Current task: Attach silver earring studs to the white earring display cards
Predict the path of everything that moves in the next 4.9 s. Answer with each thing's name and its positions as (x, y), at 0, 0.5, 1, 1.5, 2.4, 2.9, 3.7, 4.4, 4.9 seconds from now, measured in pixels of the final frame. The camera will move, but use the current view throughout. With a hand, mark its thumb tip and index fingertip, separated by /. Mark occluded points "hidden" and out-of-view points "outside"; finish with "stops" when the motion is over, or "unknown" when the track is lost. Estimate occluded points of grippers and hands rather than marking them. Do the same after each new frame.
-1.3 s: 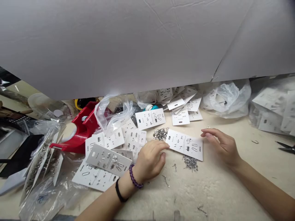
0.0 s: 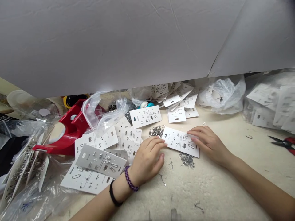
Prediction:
white earring display card: (181, 142) (181, 142) (181, 142) (183, 143) (169, 129) (160, 124) (156, 127) (159, 131) (165, 135)
left hand: (162, 155)/(168, 146) (162, 155)/(168, 146) (162, 155)/(168, 146) (165, 153)/(166, 138) (168, 148)/(166, 137) (159, 146)/(156, 134) (154, 147)/(152, 138) (155, 152)/(155, 141) (159, 153)/(160, 143)
right hand: (193, 138)/(187, 134) (199, 134)/(192, 132) (198, 135)/(191, 134) (190, 152)/(188, 137) (194, 156)/(185, 143) (200, 211)/(204, 211) (184, 164)/(181, 163) (189, 156)/(181, 151) (191, 161)/(187, 159)

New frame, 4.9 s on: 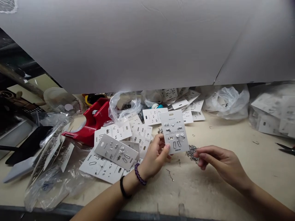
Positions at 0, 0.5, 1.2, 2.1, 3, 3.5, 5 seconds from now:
white earring display card: (175, 131) (183, 137) (184, 138) (175, 135) (152, 128) (151, 128) (160, 143)
left hand: (170, 145)/(170, 138) (176, 154)/(179, 140) (176, 151)/(178, 138) (169, 140)/(168, 136) (155, 134)/(155, 127) (155, 135)/(156, 128) (160, 144)/(161, 143)
right hand: (200, 154)/(195, 153) (186, 154)/(181, 151) (184, 155)/(187, 156) (186, 153)/(188, 139) (177, 128)/(176, 130) (174, 128)/(173, 129) (169, 146)/(166, 148)

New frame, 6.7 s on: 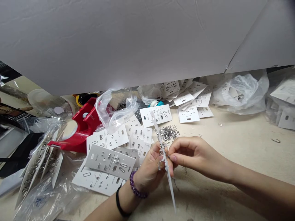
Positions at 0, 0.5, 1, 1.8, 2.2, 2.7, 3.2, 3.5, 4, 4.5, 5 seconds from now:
white earring display card: (164, 157) (174, 153) (180, 148) (164, 137) (160, 126) (158, 124) (157, 123) (158, 124) (158, 124) (158, 125) (166, 127)
left hand: (164, 157)/(167, 154) (170, 156)/(173, 150) (170, 156)/(177, 144) (161, 149)/(165, 136) (155, 140)/(157, 132) (155, 138)/(156, 127) (154, 137)/(155, 128) (155, 138)/(155, 129) (155, 137)/(156, 129) (155, 137)/(156, 129) (162, 144)/(162, 134)
right hand: (171, 158)/(171, 162) (170, 160)/(175, 165) (172, 158)/(178, 162) (183, 136)/(180, 138) (186, 135)/(184, 139) (197, 141)/(198, 148) (199, 142)/(201, 149) (195, 135)/(199, 140) (196, 132)/(197, 137) (196, 137)/(194, 140) (189, 136)/(188, 139)

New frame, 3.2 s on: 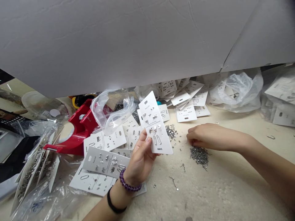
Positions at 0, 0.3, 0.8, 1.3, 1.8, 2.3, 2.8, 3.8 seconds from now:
white earring display card: (154, 123) (155, 124) (155, 124) (155, 125) (163, 127) stops
left hand: (152, 138)/(152, 128) (152, 138)/(152, 129) (152, 137)/(153, 129) (153, 137)/(153, 129) (159, 144)/(159, 134) (161, 146)/(159, 132) (163, 146)/(159, 132) (163, 146)/(160, 132)
right hand: (196, 141)/(199, 148) (192, 133)/(196, 139) (193, 131)/(194, 136) (193, 136)/(191, 139) (187, 135)/(185, 138) (185, 133)/(180, 135) (182, 133)/(179, 135) (177, 133)/(179, 131)

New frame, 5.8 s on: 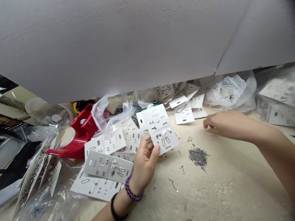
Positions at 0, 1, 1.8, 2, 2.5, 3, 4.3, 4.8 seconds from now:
white earring display card: (160, 129) (161, 130) (161, 131) (161, 130) (155, 139) (148, 139) (153, 150) (156, 151)
left hand: (159, 145)/(157, 134) (159, 146)/(157, 134) (161, 147)/(159, 135) (160, 146)/(157, 136) (167, 153)/(155, 136) (162, 151)/(156, 143) (159, 159)/(155, 151) (161, 159)/(158, 152)

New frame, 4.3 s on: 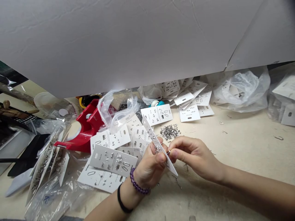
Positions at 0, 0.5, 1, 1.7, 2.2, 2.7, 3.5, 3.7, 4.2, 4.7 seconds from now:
white earring display card: (159, 146) (161, 148) (160, 144) (165, 148) (158, 132) (159, 118) (162, 119) (164, 120) (164, 122) (159, 122)
left hand: (165, 155)/(161, 147) (166, 155)/(163, 149) (166, 153)/(164, 146) (173, 158)/(172, 146) (168, 142)/(160, 129) (160, 136)/(161, 131) (160, 137)/(162, 128) (166, 141)/(165, 129) (163, 140)/(161, 129) (152, 133)/(158, 131)
right hand: (171, 153)/(169, 156) (171, 157)/(169, 157) (170, 155)/(167, 154) (173, 158)/(175, 162) (177, 145)/(170, 139) (198, 133)/(198, 138) (192, 133)/(196, 139) (185, 136)/(188, 142) (185, 136)/(189, 141) (193, 134)/(195, 137)

